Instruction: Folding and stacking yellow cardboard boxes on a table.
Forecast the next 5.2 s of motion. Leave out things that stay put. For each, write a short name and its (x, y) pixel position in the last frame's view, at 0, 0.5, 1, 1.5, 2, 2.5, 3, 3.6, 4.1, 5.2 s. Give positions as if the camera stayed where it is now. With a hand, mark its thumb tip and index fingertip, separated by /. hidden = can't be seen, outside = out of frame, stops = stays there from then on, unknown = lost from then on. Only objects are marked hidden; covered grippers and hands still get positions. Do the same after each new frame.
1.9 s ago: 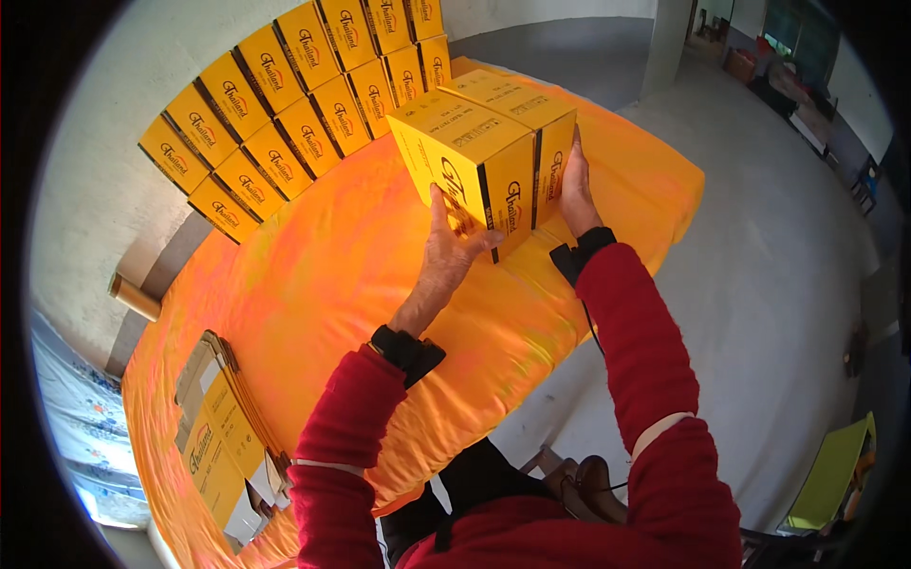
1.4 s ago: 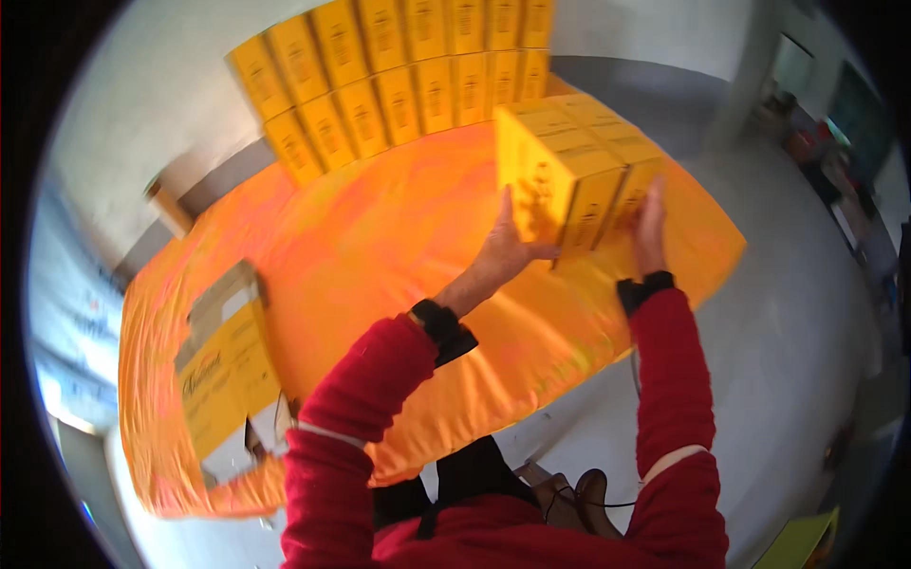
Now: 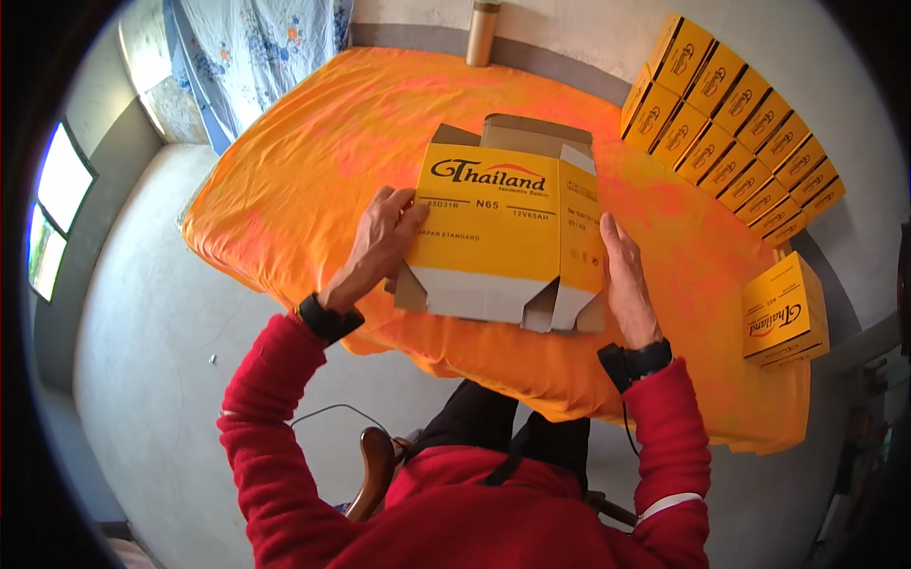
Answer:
yellow cardboard box: (505, 228) (637, 289) (631, 393) (651, 364) (645, 373) (647, 363) (662, 357) (646, 366) (680, 287) (607, 424)
left hand: (422, 204)/(419, 204) (524, 268)/(512, 207) (593, 338)/(601, 280) (635, 428)/(673, 384) (672, 497)/(705, 482) (664, 486)/(693, 468) (621, 481)/(647, 461) (669, 463)/(687, 452) (625, 415)/(641, 405) (565, 353)/(569, 341)
right hand: (612, 215)/(592, 215) (701, 327)/(707, 249) (676, 412)/(697, 352) (711, 362)/(693, 343) (718, 363)/(695, 346) (722, 368)/(704, 350) (723, 365)/(708, 350) (722, 365)/(702, 347) (721, 364)/(703, 344) (670, 428)/(684, 372)

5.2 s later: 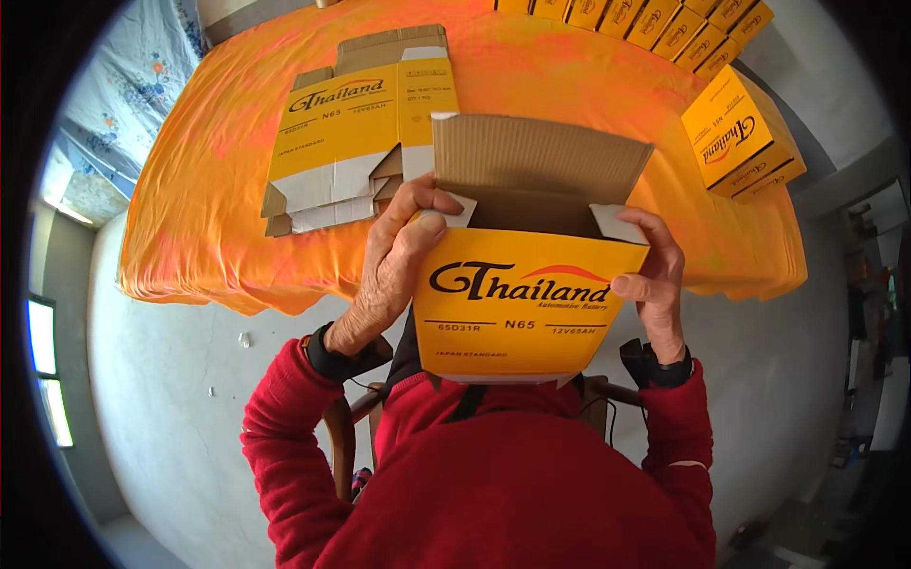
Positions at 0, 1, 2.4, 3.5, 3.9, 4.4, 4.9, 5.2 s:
yellow cardboard box: (524, 292) (535, 325) (627, 179) (617, 148) (610, 143) (613, 159) stops
left hand: (439, 222)/(449, 211) (470, 248)/(469, 208) (523, 121)/(543, 83) unknown
right hand: (621, 280)/(619, 209) (650, 295)/(622, 263) (683, 196)/(657, 189) (711, 159)/(711, 149) (738, 152)/(723, 126) (718, 148)/(730, 121) (702, 137)/(712, 94) (694, 136)/(690, 113)

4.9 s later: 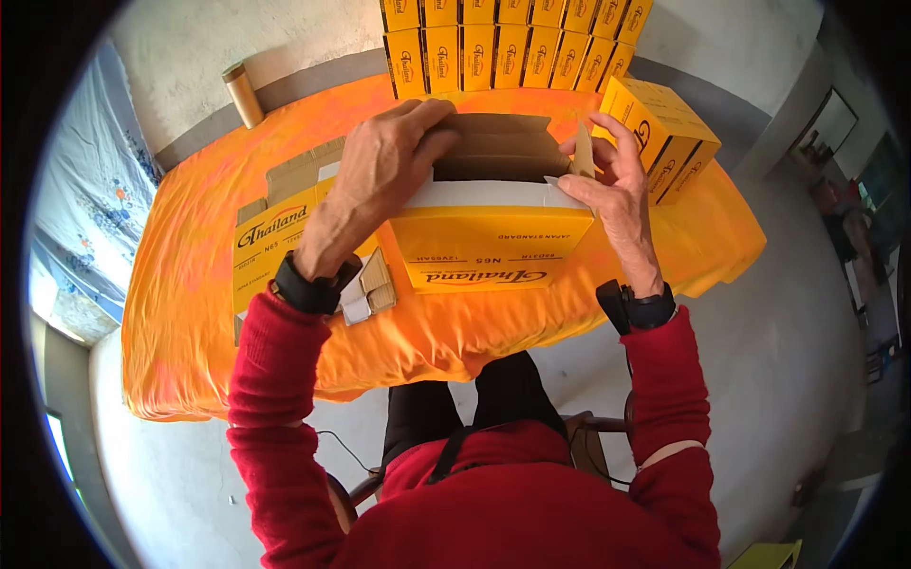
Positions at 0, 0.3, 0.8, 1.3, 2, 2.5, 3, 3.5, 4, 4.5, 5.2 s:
yellow cardboard box: (488, 228) (490, 228) (482, 225) (481, 231) (486, 232) (481, 235) (523, 179) (588, 147) (608, 142) (611, 130) (620, 132)
left hand: (436, 140)/(448, 109) (445, 113)/(445, 99) (409, 155)/(416, 127) (425, 180)/(439, 154) (452, 193)/(453, 167) (444, 249)/(449, 169) (451, 198)/(441, 159) (593, 207)/(550, 136) (603, 195)/(565, 140) (603, 177)/(577, 126) (617, 179)/(592, 136)
right hand: (570, 179)/(574, 128) (564, 180)/(557, 158) (536, 161)/(541, 156) (538, 176)/(537, 157) (524, 196)/(520, 159) (530, 240)/(524, 158) (575, 219)/(595, 177) (669, 174)/(689, 172) (722, 170)/(701, 163) (707, 158)/(691, 156) (707, 164)/(699, 165)

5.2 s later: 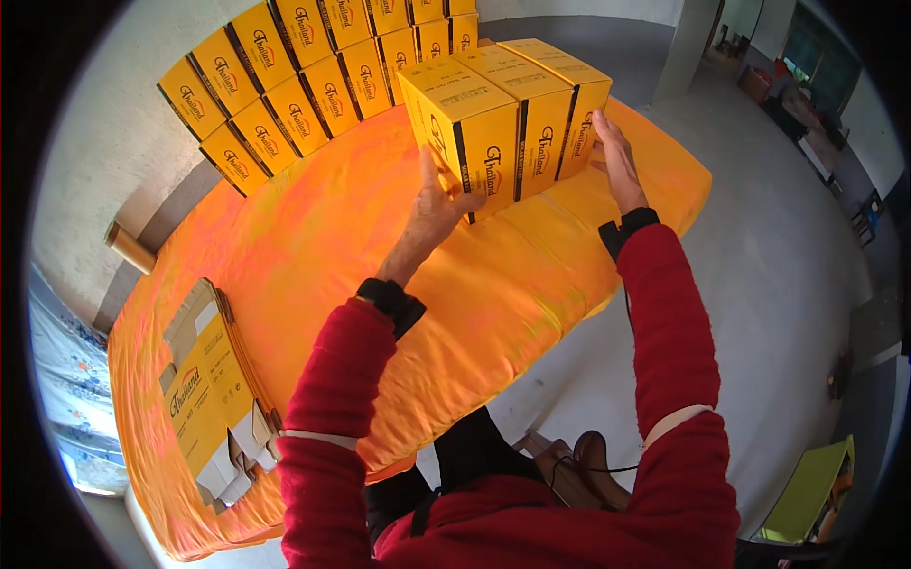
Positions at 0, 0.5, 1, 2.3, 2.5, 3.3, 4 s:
yellow cardboard box: (574, 100) (588, 116) stops
yellow cardboard box: (528, 115) (546, 134) stops
yellow cardboard box: (214, 394) (214, 394) (214, 394) (214, 390) (213, 385) (315, 453) (365, 504)
left hand: (483, 195)/(439, 151) (481, 305)/(472, 254) (495, 404)/(503, 365) (205, 446)/(199, 438) (203, 458)/(191, 442) (248, 518)/(236, 458) (271, 523)/(260, 478)
right hand: (604, 119)/(598, 119) (634, 203)/(645, 175) (680, 189)/(685, 173) (216, 411)/(227, 364) (233, 395)/(234, 342) (352, 499)/(346, 380) (383, 496)/(365, 416)

